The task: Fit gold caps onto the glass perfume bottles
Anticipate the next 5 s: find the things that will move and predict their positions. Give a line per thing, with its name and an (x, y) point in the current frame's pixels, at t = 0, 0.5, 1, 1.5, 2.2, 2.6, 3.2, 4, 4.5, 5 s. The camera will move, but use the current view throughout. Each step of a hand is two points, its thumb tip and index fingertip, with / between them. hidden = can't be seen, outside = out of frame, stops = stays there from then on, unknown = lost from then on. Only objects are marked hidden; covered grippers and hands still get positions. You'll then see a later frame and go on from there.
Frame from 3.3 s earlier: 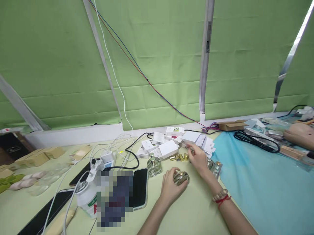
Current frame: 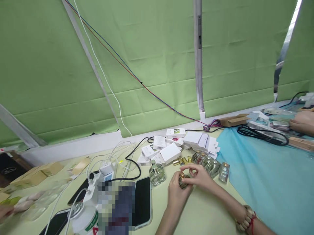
small gold spray nozzle: (182, 175) (183, 175) (182, 176) (182, 175) (183, 174) (184, 174) (183, 174) (185, 174) (186, 180) (184, 181)
left hand: (189, 182)/(185, 177) (191, 182)/(187, 176) (190, 182)/(187, 176) (191, 181)/(188, 175) (192, 182)/(188, 173) (191, 183)/(188, 175) (191, 183)/(187, 175) (192, 183)/(187, 173) (195, 188)/(185, 185) (193, 190)/(189, 182)
right hand: (182, 180)/(180, 170) (184, 171)/(182, 169) (183, 177)/(182, 175) (183, 178)/(181, 176) (184, 175)/(181, 163) (185, 177)/(183, 162) (185, 178)/(181, 165) (186, 171)/(182, 166) (191, 162)/(187, 161) (183, 170)/(178, 163)

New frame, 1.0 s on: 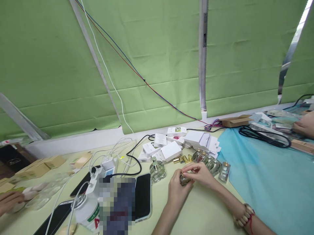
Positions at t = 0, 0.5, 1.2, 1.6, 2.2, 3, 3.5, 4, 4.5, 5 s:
oval glass perfume bottle: (185, 179) (185, 178) (185, 179) (186, 178) (186, 178) (187, 178) (187, 182) (185, 184) (186, 185) (191, 192)
gold cylindrical cap: (177, 160) (177, 160) (177, 160) (177, 160) (177, 160) (177, 160) (177, 160) (177, 160) (177, 160) (172, 180)
small gold spray nozzle: (183, 174) (183, 173) (183, 172) (184, 172) (183, 172) (185, 172) (186, 177) (184, 179) (185, 180) (189, 187)
left hand: (190, 180)/(187, 174) (191, 179)/(188, 173) (191, 180)/(188, 171) (191, 181)/(188, 173) (191, 181)/(188, 173) (192, 181)/(187, 171) (195, 186)/(184, 182) (192, 188)/(189, 180) (194, 188)/(189, 180) (198, 197)/(192, 190)
right hand: (184, 174)/(182, 172) (184, 175)/(182, 173) (184, 173)/(181, 161) (185, 174)/(183, 160) (185, 176)/(181, 163) (187, 169)/(182, 164) (191, 161)/(187, 159) (183, 168)/(178, 161) (183, 173)/(173, 170) (175, 182)/(170, 180)

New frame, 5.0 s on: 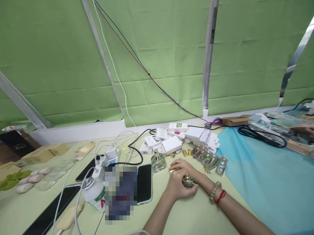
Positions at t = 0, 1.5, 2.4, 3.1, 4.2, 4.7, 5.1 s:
oval glass perfume bottle: (189, 181) (184, 171) stops
gold cylindrical cap: (172, 170) (184, 162) (189, 151) (192, 151) stops
small gold spray nozzle: (187, 177) hidden (183, 165) stops
left hand: (195, 186)/(190, 180) (189, 173)/(186, 166) (185, 166)/(183, 165) (183, 164)/(186, 163) stops
right hand: (174, 172)/(169, 171) (183, 157)/(179, 159) (189, 148)/(184, 151) stops

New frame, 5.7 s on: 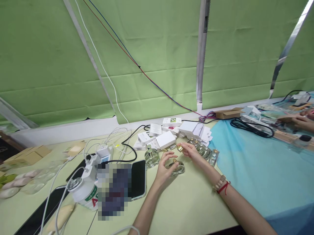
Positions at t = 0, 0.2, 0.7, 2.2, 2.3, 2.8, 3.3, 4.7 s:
oval glass perfume bottle: (177, 168) (177, 168) (177, 168) (177, 168) (177, 168) (176, 166) (177, 165) (156, 163)
oval glass perfume bottle: (193, 143) (193, 143) (193, 143) (193, 143) (193, 143) (193, 143) (193, 143) (188, 149)
gold cylindrical cap: (180, 148) (180, 147) (180, 148) (179, 151) (179, 153) (177, 158) (176, 159) (154, 156)
left hand: (178, 162)/(177, 158) (176, 162)/(175, 160) (177, 161)/(177, 158) (179, 163)/(179, 160) (179, 163)/(179, 160) (183, 168)/(181, 157) (183, 170)/(182, 161) (176, 169)/(179, 167)
right hand: (181, 143)/(176, 146) (181, 143)/(176, 146) (181, 143)/(176, 146) (179, 147)/(175, 148) (178, 148)/(174, 149) (173, 161)/(169, 157) (172, 163)/(178, 165) (188, 142)/(185, 142)

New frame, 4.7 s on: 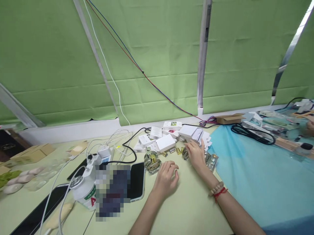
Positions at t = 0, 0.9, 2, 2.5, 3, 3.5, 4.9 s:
oval glass perfume bottle: (187, 153) (175, 172) stops
left hand: (175, 172)/(178, 170) (178, 173)/(175, 170) (178, 175)/(181, 170) (180, 174)/(181, 169) (180, 174)/(181, 170) (181, 176)/(181, 171) (184, 176)/(182, 168)
right hand: (188, 145)/(184, 145) (181, 160)/(179, 160) (191, 144)/(188, 143) (195, 164)/(190, 164) (197, 162)/(192, 163) unknown

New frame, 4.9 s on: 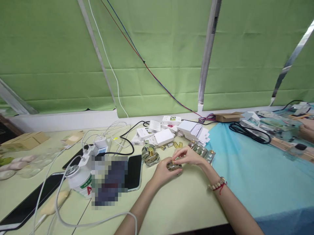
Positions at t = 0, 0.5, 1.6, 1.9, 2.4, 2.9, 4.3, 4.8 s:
left hand: (181, 170)/(179, 162) (181, 169)/(178, 163) (180, 170)/(179, 162) (180, 170)/(178, 163) (180, 169)/(177, 163) (180, 170)/(178, 162) (179, 171)/(175, 168) (179, 171)/(177, 165)

